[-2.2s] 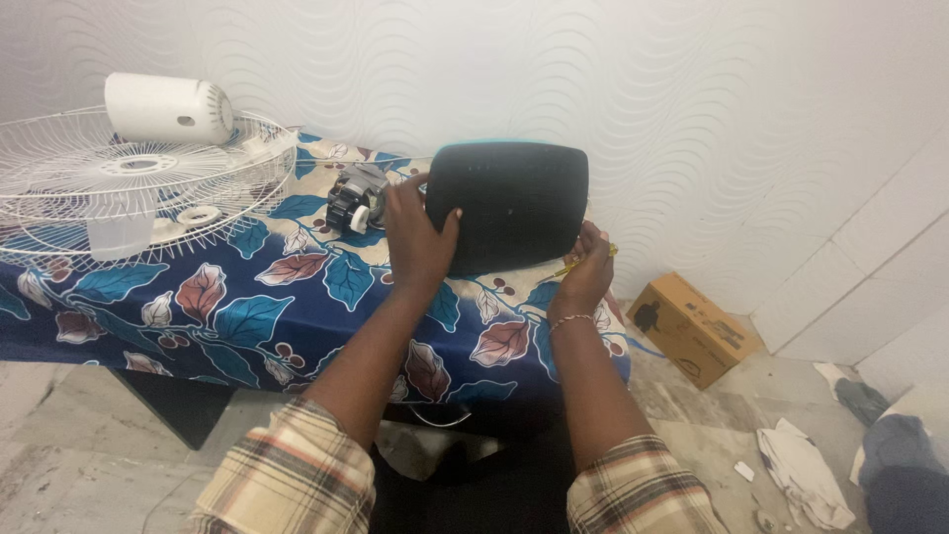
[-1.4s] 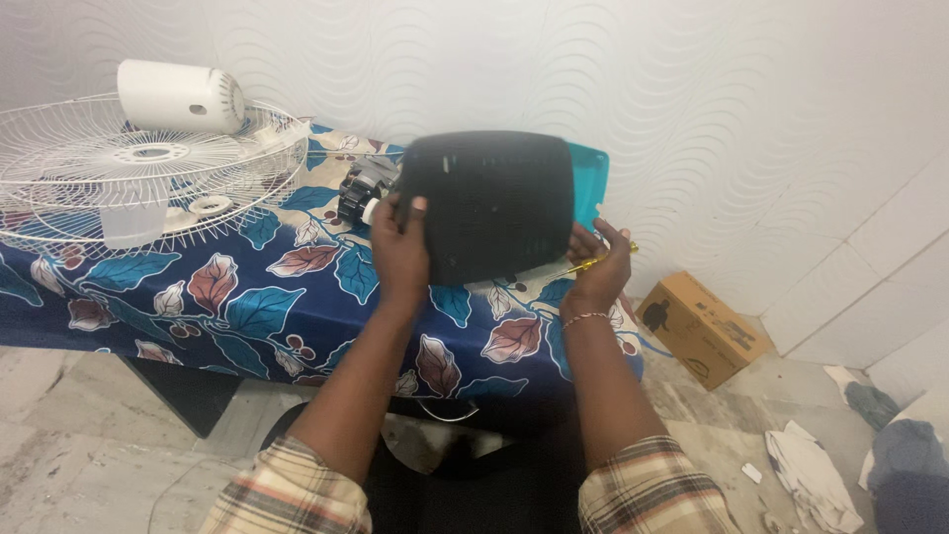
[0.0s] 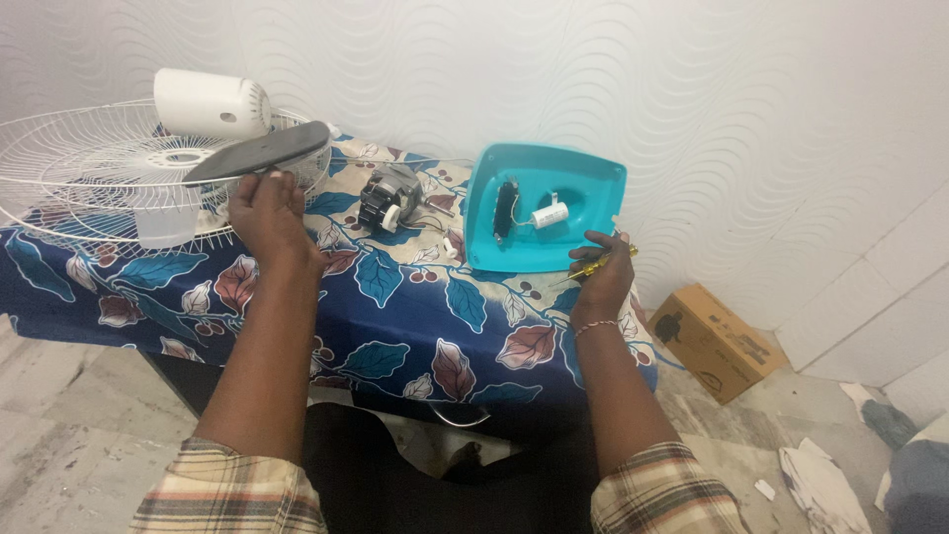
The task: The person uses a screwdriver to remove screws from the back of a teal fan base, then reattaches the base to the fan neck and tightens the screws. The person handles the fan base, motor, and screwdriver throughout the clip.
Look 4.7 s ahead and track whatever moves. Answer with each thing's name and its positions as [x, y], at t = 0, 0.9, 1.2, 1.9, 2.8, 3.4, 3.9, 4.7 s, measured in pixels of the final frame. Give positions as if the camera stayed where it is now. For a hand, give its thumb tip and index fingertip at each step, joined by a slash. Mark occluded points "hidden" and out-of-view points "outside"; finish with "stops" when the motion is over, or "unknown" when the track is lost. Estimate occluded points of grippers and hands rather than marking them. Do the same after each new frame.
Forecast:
yellow-handled screwdriver: [592, 267] [581, 262] [574, 264] [572, 258] [548, 260] [544, 259] [528, 255] [515, 260]
left hand: [279, 178]/[257, 176] [494, 233]/[470, 196] [498, 246]/[467, 209] [503, 248]/[467, 211] [495, 243]/[468, 214] [503, 241]/[471, 216] [501, 239]/[471, 217] [491, 236]/[467, 212]
right hand: [626, 235]/[587, 234] [619, 228]/[572, 240] [608, 225]/[567, 244] [606, 219]/[562, 239] [553, 244]/[544, 249] [547, 256]/[545, 249] [533, 257]/[526, 269] [510, 274]/[522, 278]

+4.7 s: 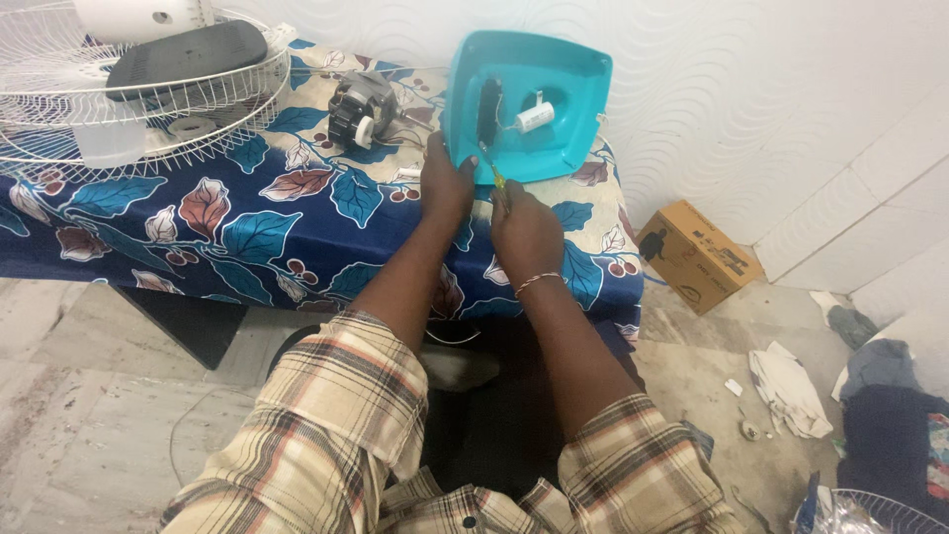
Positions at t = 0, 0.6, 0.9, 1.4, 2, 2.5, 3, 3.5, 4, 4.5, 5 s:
yellow-handled screwdriver: [498, 179] [498, 176] [496, 173] [505, 177] [496, 165] [500, 173] [507, 166] [505, 166] [516, 165] stops
right hand: [494, 194]/[506, 199] [494, 190]/[507, 174] [502, 176]/[499, 202] [503, 179]/[514, 197] [496, 170]/[506, 176] [485, 166]/[512, 178] [496, 181]/[502, 188] [515, 190]/[516, 165] [522, 163]/[526, 161] [515, 175]/[522, 154] [537, 161]/[529, 174]

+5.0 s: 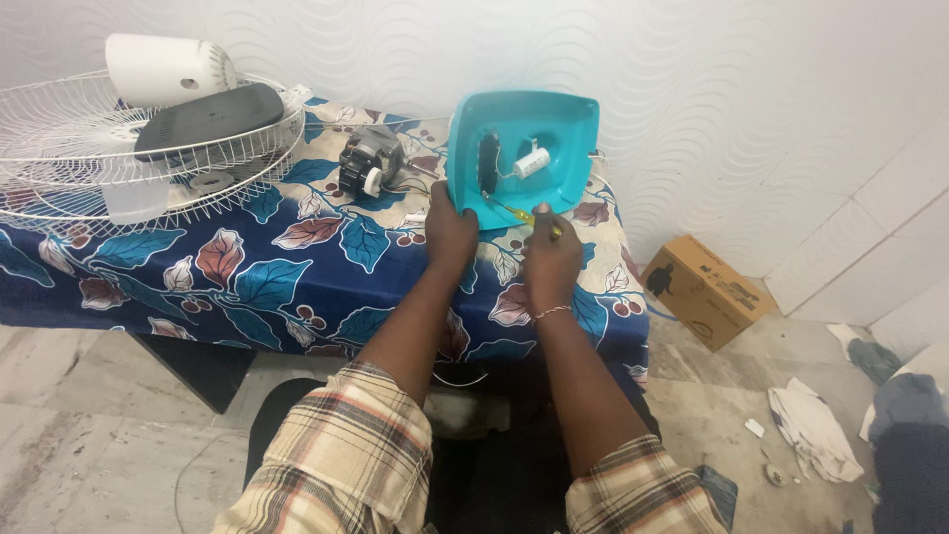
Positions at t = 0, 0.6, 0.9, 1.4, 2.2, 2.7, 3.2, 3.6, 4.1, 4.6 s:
yellow-handled screwdriver: [522, 215] [505, 226] [509, 217] [498, 221] [515, 219] [509, 231] [511, 221] [511, 229] [518, 218] [510, 219]
right hand: [540, 207]/[533, 219] [499, 225]/[510, 219] [512, 218]/[506, 205] [502, 224]/[507, 241] [512, 220]/[524, 216] [501, 234]/[504, 221] [520, 223]/[521, 224] [504, 231]/[514, 224] [532, 214]/[526, 206] [517, 226]/[518, 224]

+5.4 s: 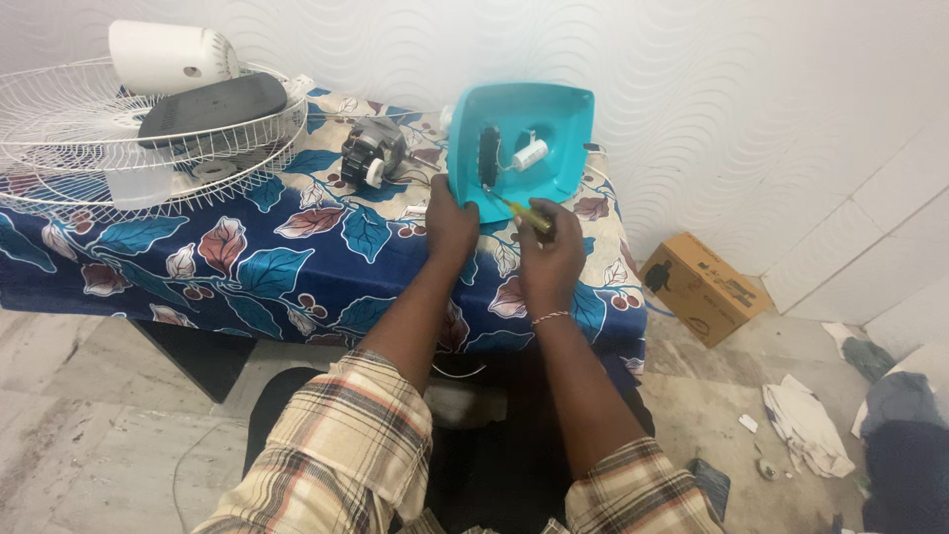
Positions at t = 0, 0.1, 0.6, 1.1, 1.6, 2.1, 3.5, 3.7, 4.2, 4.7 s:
yellow-handled screwdriver: [519, 211] [518, 212] [524, 208] [516, 214] [516, 213] [516, 215] [534, 216] [537, 216] [536, 217] [565, 209]
left hand: [470, 204]/[452, 184] [468, 203]/[452, 182] [469, 204]/[452, 183] [469, 202]/[452, 180] [478, 199]/[452, 181] [475, 200]/[453, 181] [484, 199]/[453, 156] [493, 202]/[488, 169] [489, 204]/[481, 188] [496, 203]/[495, 171]
right hand: [520, 219]/[533, 205] [516, 226]/[522, 211] [526, 218]/[535, 205] [511, 225]/[525, 201] [516, 226]/[515, 211] [519, 228]/[521, 202] [535, 214]/[551, 200] [536, 216]/[548, 205] [536, 215]/[546, 205] [573, 209]/[582, 204]

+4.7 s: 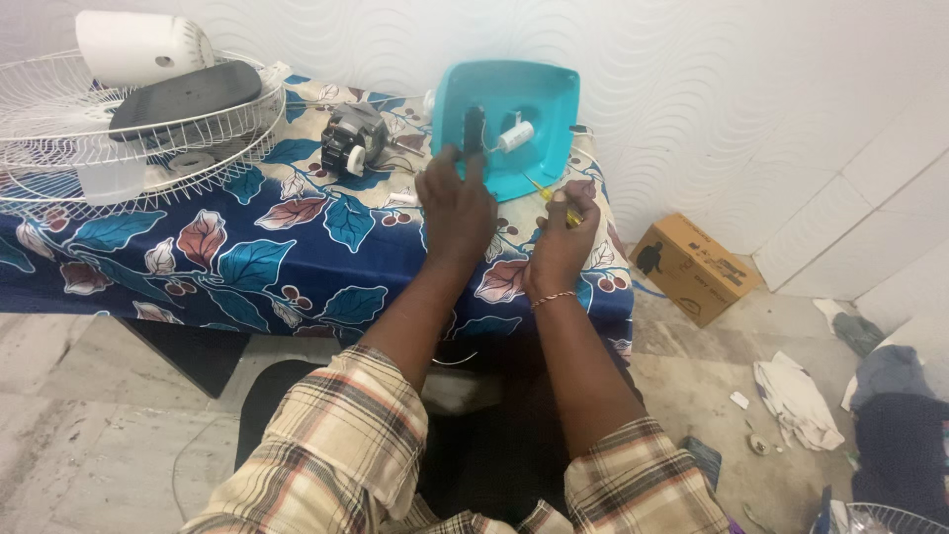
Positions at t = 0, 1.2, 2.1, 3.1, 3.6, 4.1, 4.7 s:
left hand: [481, 190]/[478, 158] [501, 219]/[499, 204] [426, 230]/[439, 225] [438, 146]/[418, 105] [521, 111]/[537, 59] [491, 121]/[495, 72] [488, 118]/[463, 69]

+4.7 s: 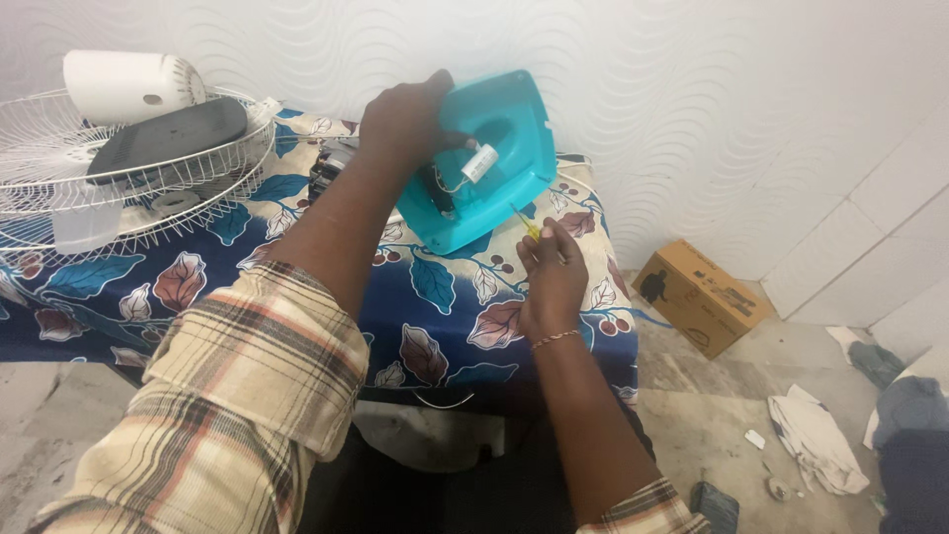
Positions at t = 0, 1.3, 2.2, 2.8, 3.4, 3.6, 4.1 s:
yellow-handled screwdriver: [535, 231] [512, 177] [509, 174] [507, 176] [507, 175] [506, 175] [505, 155]
right hand: [549, 232]/[546, 225] [514, 184]/[513, 175] [521, 178]/[510, 196] [520, 179]/[509, 196] [521, 179]/[510, 190] [522, 178]/[506, 184] [506, 151]/[504, 169]

